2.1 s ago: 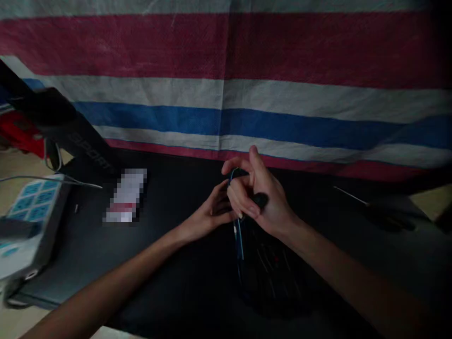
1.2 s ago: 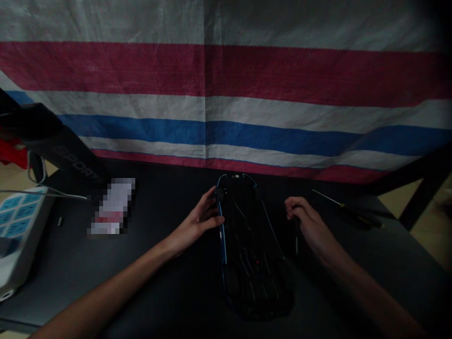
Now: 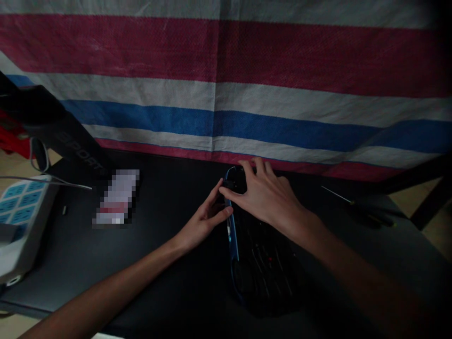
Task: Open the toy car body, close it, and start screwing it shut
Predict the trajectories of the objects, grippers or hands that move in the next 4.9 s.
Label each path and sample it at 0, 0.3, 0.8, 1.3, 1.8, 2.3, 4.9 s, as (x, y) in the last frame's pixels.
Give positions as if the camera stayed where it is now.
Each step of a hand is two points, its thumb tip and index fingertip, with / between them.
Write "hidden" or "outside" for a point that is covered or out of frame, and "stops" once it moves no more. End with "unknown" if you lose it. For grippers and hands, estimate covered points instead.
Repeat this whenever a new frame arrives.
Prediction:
black toy car chassis: (263, 247) (262, 248) (262, 252) (264, 266) (317, 245) (305, 234) (303, 230)
blue toy car body shell: (233, 240) (232, 242) (232, 246) (232, 249) (248, 239) (242, 228) hidden
left hand: (234, 209)/(225, 177) (235, 212)/(223, 175) (236, 216)/(222, 174) (236, 214)/(222, 176) (230, 206)/(215, 173) (222, 199)/(214, 170) unknown
right hand: (222, 186)/(238, 167) (223, 185)/(237, 170) (229, 185)/(239, 169) (234, 226)/(237, 183) (308, 201)/(296, 192) (319, 208)/(308, 202) (310, 208)/(296, 198)

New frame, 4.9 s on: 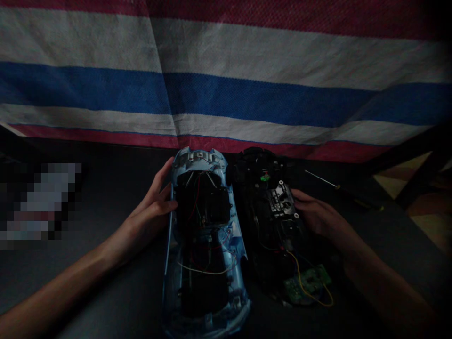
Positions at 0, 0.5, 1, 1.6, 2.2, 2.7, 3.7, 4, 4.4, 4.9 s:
black toy car chassis: (281, 226) (280, 228) (281, 228) (281, 229) (283, 227) (281, 228) (303, 255) (319, 243) (311, 246) (224, 257)
blue toy car body shell: hidden (204, 243) (205, 242) (205, 244) (205, 244) (205, 243) (202, 241) (202, 244) (201, 244) (185, 262)
right hand: (288, 200)/(273, 189) (288, 201)/(276, 191) (289, 201)/(275, 191) (289, 203)/(273, 191) (288, 204)/(279, 193) (288, 205)/(276, 194) (310, 249)/(302, 218) (325, 219)/(289, 224) (337, 210)/(278, 204) (190, 220)/(228, 158)

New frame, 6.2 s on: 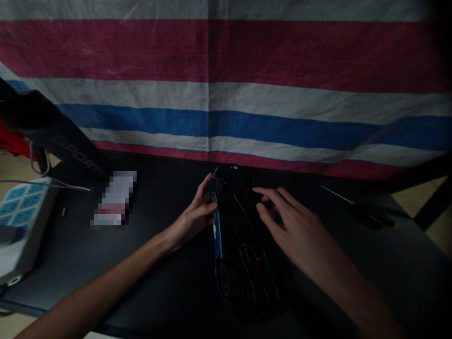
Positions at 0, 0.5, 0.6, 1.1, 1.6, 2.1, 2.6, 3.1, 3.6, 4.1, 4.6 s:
black toy car chassis: (249, 243) (242, 241) (242, 240) stops
black-handled screwdriver: hidden hidden hidden (298, 228) (298, 228) (298, 228) (298, 228) (298, 228) (298, 228) (293, 225) (301, 210)
left hand: (218, 204)/(213, 175) (222, 212)/(214, 174) (222, 212)/(215, 174) (218, 213)/(216, 175) stops
right hand: (260, 205)/(252, 193) (263, 211)/(257, 200) (263, 211)/(256, 200) (282, 211)/(276, 212) (282, 215)/(279, 219) (270, 226)/(269, 230) (265, 227)/(265, 230) (261, 223)/(265, 229) (274, 213)/(271, 219) (283, 206)/(282, 205) (305, 214)/(317, 201)

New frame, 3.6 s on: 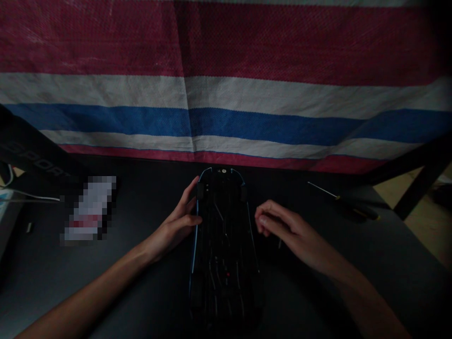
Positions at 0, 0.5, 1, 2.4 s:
black-handled screwdriver: (280, 239) (279, 229) (284, 217) (289, 238)
right hand: (260, 217)/(258, 223) (271, 208)/(270, 206) (291, 218)/(302, 204) (296, 236)/(281, 226)

